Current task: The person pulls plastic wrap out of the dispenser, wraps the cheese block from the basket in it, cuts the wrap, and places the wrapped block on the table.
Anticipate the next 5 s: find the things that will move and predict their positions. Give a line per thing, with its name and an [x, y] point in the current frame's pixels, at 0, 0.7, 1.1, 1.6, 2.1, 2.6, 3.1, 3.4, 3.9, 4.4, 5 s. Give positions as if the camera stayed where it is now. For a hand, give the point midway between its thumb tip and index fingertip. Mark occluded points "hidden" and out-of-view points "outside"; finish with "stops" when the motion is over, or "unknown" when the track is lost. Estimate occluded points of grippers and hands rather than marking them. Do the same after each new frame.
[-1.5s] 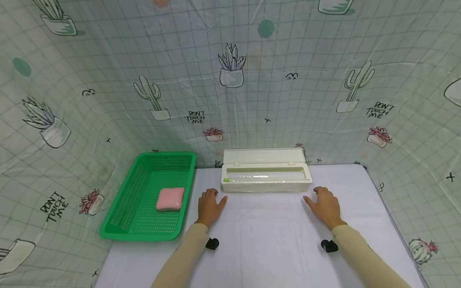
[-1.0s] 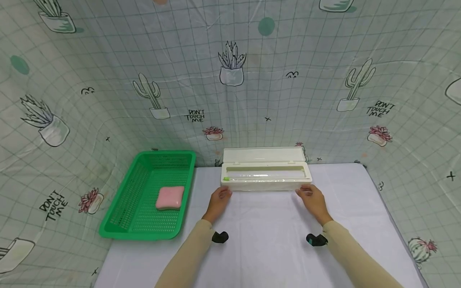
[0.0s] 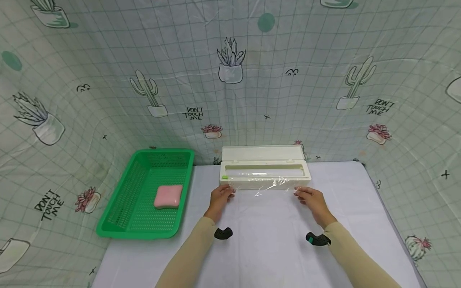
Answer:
clear plastic wrap sheet: [265, 182] [265, 180] [265, 176] [264, 170] [264, 166] [264, 161] [265, 157] [265, 154] [266, 150] [267, 147] [269, 151]
left hand: [234, 186] [231, 183] [228, 176] [226, 168] [224, 161] [223, 153] [220, 145] [219, 140] [217, 133] [214, 127] [210, 136]
right hand: [297, 189] [301, 181] [302, 175] [304, 168] [306, 160] [309, 151] [312, 143] [314, 137] [317, 129] [320, 122] [331, 132]

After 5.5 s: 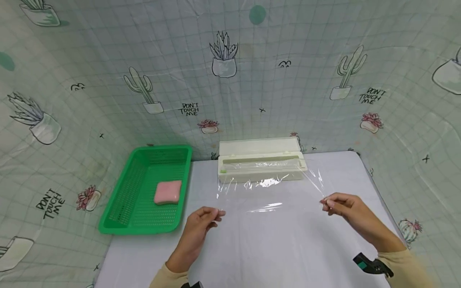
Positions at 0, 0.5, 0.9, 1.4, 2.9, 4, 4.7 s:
clear plastic wrap sheet: [268, 188] [269, 214] [267, 221] stops
pink cheese block: [168, 192] [168, 192] [168, 192] [168, 192] [168, 192] [172, 182] [181, 168]
left hand: [221, 209] [229, 256] [229, 270] [229, 273] [173, 187] [174, 181] [180, 169]
right hand: [323, 202] [313, 248] [316, 260] [319, 266] stops

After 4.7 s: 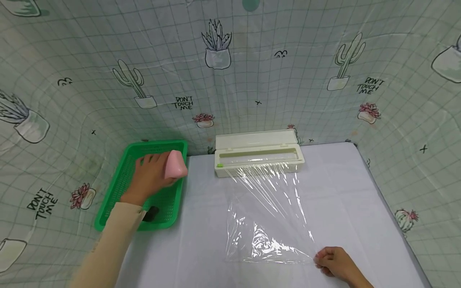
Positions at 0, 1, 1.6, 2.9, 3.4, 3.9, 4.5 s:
pink cheese block: [175, 165] [216, 179] [236, 194] [268, 221] [268, 220] stops
left hand: [176, 165] [217, 177] [237, 192] [269, 218] [271, 220] [244, 249] [230, 254]

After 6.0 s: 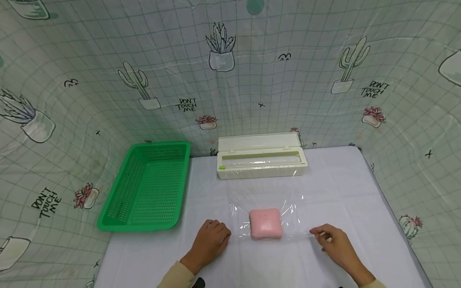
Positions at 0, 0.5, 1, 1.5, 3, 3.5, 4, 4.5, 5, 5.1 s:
clear plastic wrap sheet: [267, 206] [266, 204] [266, 204] [266, 204] [265, 204] [266, 203] [266, 196] [265, 193] stops
pink cheese block: [266, 223] [266, 223] [266, 223] [266, 223] [266, 222] [265, 220] [266, 210] [263, 202] [261, 199] [260, 198]
left hand: [231, 233] [231, 226] [232, 224] [233, 223] [260, 232] [259, 225] [258, 209] [255, 197] stops
right hand: [314, 233] [308, 222] [305, 220] [304, 222] [277, 231] [277, 224] [275, 207] [270, 197] stops

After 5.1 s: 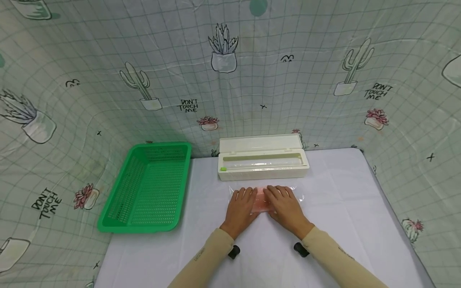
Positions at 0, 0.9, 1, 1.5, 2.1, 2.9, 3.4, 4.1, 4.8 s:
pink cheese block: [261, 200] [261, 196] [261, 196] [261, 193] stops
left hand: [259, 199] [257, 196] [258, 196] [256, 193] [257, 192] [227, 168] stops
right hand: [268, 199] [267, 193] [267, 193] [266, 190] [265, 190] [261, 189] [252, 184] [228, 171] [225, 168]

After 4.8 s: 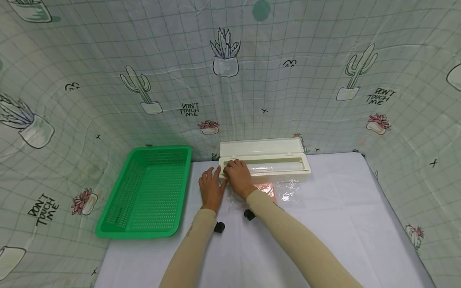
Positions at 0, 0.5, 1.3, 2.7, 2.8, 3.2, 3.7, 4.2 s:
small green slide cutter: [225, 173] [230, 173] [248, 172] [265, 171] [266, 171] [287, 170] [290, 169] [301, 169]
right hand: [226, 172] [231, 172] [247, 172] [265, 170] [267, 170] [286, 170] [290, 169] [302, 169]

